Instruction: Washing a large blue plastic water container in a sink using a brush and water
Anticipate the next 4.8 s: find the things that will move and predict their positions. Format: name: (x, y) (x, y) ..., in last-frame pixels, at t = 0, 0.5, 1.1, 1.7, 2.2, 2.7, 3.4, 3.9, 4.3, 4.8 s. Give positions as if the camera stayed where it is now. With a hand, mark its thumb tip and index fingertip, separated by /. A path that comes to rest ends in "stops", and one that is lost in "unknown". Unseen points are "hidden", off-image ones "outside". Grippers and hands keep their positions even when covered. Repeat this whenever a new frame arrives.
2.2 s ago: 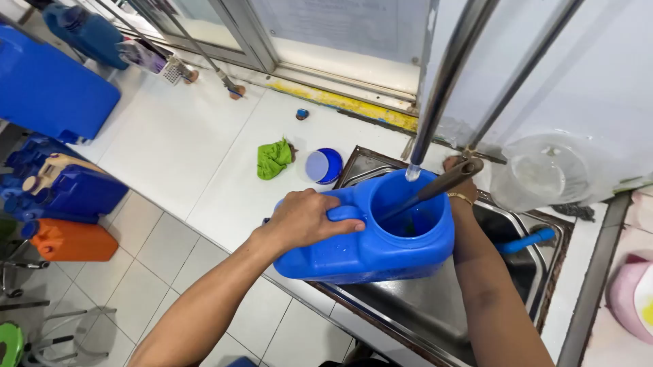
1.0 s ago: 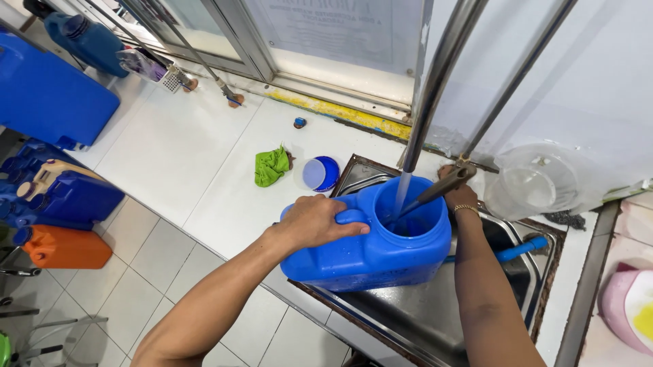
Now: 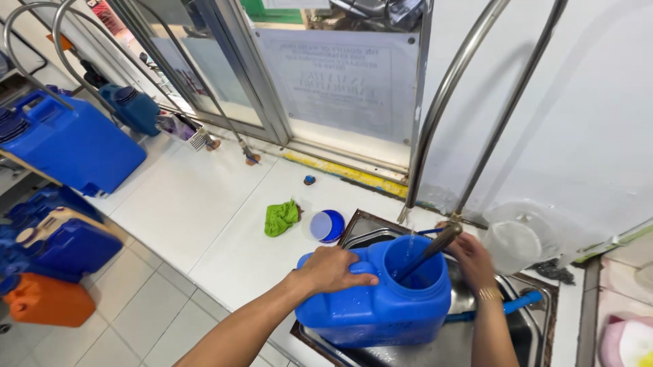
large blue plastic water container: (374, 296) (378, 327) (385, 334) (385, 325) (385, 323) (369, 323) (359, 313) (358, 316) (362, 319) (397, 345)
long metal-handled brush with white head: (426, 254) (439, 339) (443, 353) (442, 342) (437, 357) (414, 339) (393, 329) (391, 328) (400, 328) outside
left hand: (375, 281)/(350, 276) (384, 326)/(353, 306) (393, 328)/(371, 305) (392, 328)/(376, 301) (391, 332)/(375, 306) (371, 341)/(354, 314) (353, 325)/(333, 307) (357, 332)/(336, 315) (363, 335)/(341, 317) outside/(397, 343)
right hand: (448, 242)/(454, 230) (512, 299)/(461, 288) (476, 318)/(461, 342) (467, 325)/(458, 341) (473, 340)/outside (438, 322)/(423, 345) (433, 300)/(420, 334) (385, 312)/(388, 346) (432, 312)/(408, 330) outside

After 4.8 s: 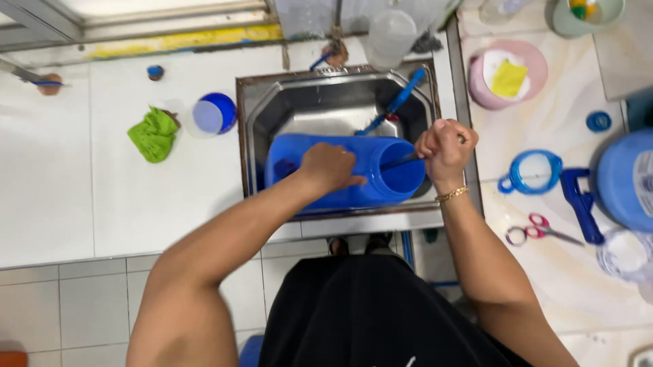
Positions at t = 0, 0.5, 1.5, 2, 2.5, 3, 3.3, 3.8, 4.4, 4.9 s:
large blue plastic water container: (342, 173) (360, 162) (361, 180) (354, 200) (339, 191) (334, 187) (331, 187) (284, 179) (295, 185) (282, 180)
long metal-handled brush with white head: (404, 160) (485, 173) (468, 194) (444, 217) (480, 250) (423, 228) (382, 223) (289, 216) (287, 257) (271, 235)
left hand: (361, 184)/(341, 173) (412, 172)/(397, 149) (398, 188)/(376, 173) (385, 248)/(360, 243) (381, 243)/(357, 233) (377, 237)/(361, 228) (363, 220)/(347, 223) (311, 216)/(309, 224) (320, 213)/(321, 226) (313, 213)/(312, 225)
right hand: (442, 123)/(441, 147) (583, 149)/(583, 148) (532, 174)/(505, 188) (523, 212)/(495, 235) (583, 277)/(537, 283) (499, 218)/(465, 239) (419, 191)/(404, 222) (283, 203)/(289, 213) (279, 230)/(306, 256) (247, 199)/(275, 226)

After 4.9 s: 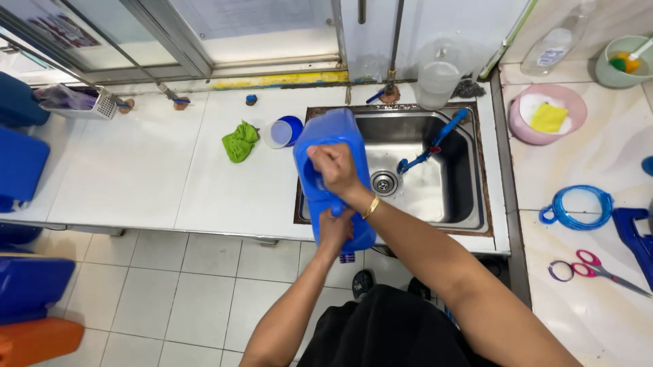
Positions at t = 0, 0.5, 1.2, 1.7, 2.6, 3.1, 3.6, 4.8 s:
large blue plastic water container: (333, 175) (328, 182) (332, 175) (328, 177) (340, 172) (353, 179) (356, 184) (401, 178)
long metal-handled brush with white head: (320, 181) (316, 182) (305, 183) (302, 198) (335, 178) (348, 180) (395, 180) (593, 208)
left hand: (354, 208)/(352, 219) (346, 208)/(342, 220) (347, 218)/(339, 228) (344, 227)/(338, 238) (348, 221)/(341, 231) (357, 220)/(350, 221) (362, 198)/(350, 163) (414, 171)/(408, 163)
right hand: (309, 149)/(325, 175) (293, 167)/(325, 193) (324, 187)/(357, 210) (311, 212)/(334, 230) (358, 135)/(372, 159) (383, 152)/(383, 163) (445, 146)/(440, 166) outside

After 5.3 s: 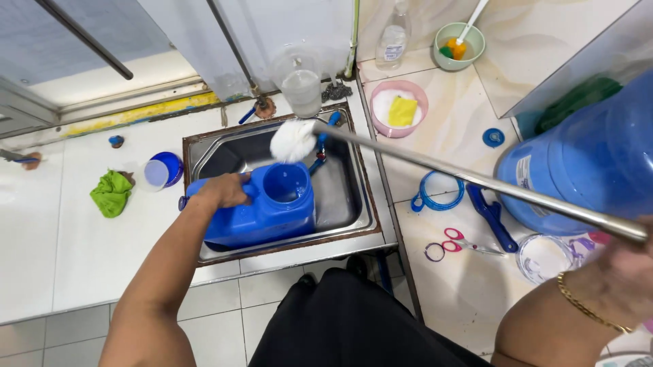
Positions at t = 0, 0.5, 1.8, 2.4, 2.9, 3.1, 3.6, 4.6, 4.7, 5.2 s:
large blue plastic water container: (255, 207) (253, 202) (371, 213) (352, 219) (320, 199) (314, 195) (298, 189) (306, 193) (294, 191) (277, 161)
long metal-handled brush with white head: (473, 141) (528, 65) (374, 118) stops
left hand: (249, 202)/(250, 173) (222, 204)/(211, 184) (289, 201)/(301, 213) (277, 211)/(285, 223) (254, 211)/(269, 223) (253, 214)/(265, 221) (236, 200)/(249, 201) (252, 149)/(256, 157) unknown

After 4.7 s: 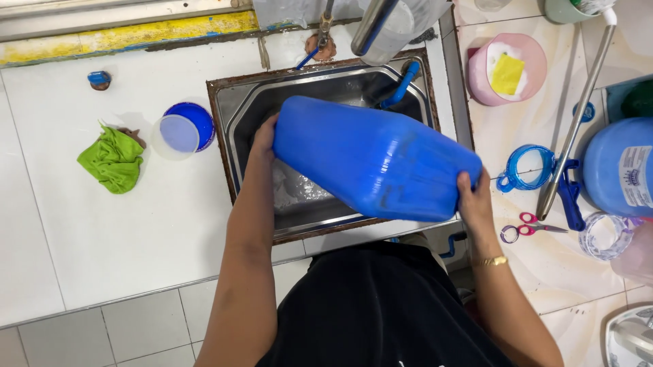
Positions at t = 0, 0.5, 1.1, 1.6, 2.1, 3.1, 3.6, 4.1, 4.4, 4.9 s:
large blue plastic water container: (375, 160) (355, 121) (355, 116) (388, 145) (387, 154) (363, 123) (422, 152) (361, 115) (378, 111) (359, 184)
right hand: (457, 164)/(476, 161) (422, 88)/(446, 74) (419, 73)/(447, 52) (485, 142)/(499, 137) (485, 175)/(495, 173) (440, 92)/(465, 81) (495, 196)/(475, 202) (442, 83)/(471, 70) (471, 62)/(487, 44) (447, 102)/(442, 101)

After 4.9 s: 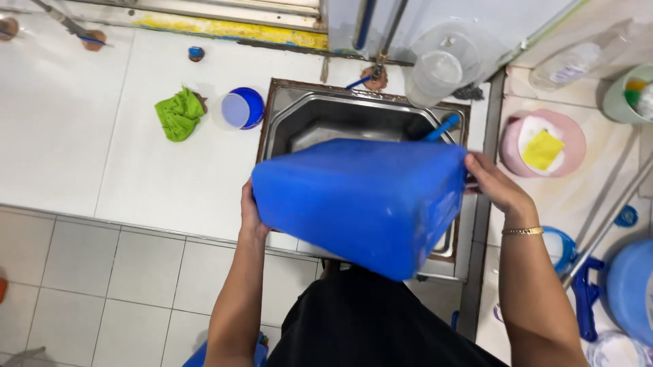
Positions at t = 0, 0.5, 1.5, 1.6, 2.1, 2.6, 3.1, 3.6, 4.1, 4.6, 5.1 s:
large blue plastic water container: (362, 202) (349, 199) (363, 207) (363, 207) (361, 189) (336, 160) (301, 89) (345, 179) (342, 198) (377, 208) (417, 241)
blue tap lever: (359, 83) (357, 84) (357, 90) (357, 90) hidden hidden hidden hidden (360, 90) (348, 73) (348, 73)
left hand: (252, 176)/(268, 178) (258, 192)/(254, 183) (283, 186)/(274, 173) (286, 182)/(276, 169) (319, 123)/(285, 110) (335, 78)/(292, 65) outside (264, 144)/(246, 139) (252, 176)/(252, 179) (273, 183)/(284, 190) (309, 188)/(323, 188)
right hand: (461, 150)/(463, 152) (362, 115)/(357, 90) (321, 132)/(324, 138) (313, 124)/(313, 128) (318, 85)/(323, 100) (334, 69)/(330, 88) (362, 95)/(354, 125) (314, 98)/(330, 102) (367, 97)/(362, 84) (422, 104)/(435, 107) (539, 217)/(525, 225)

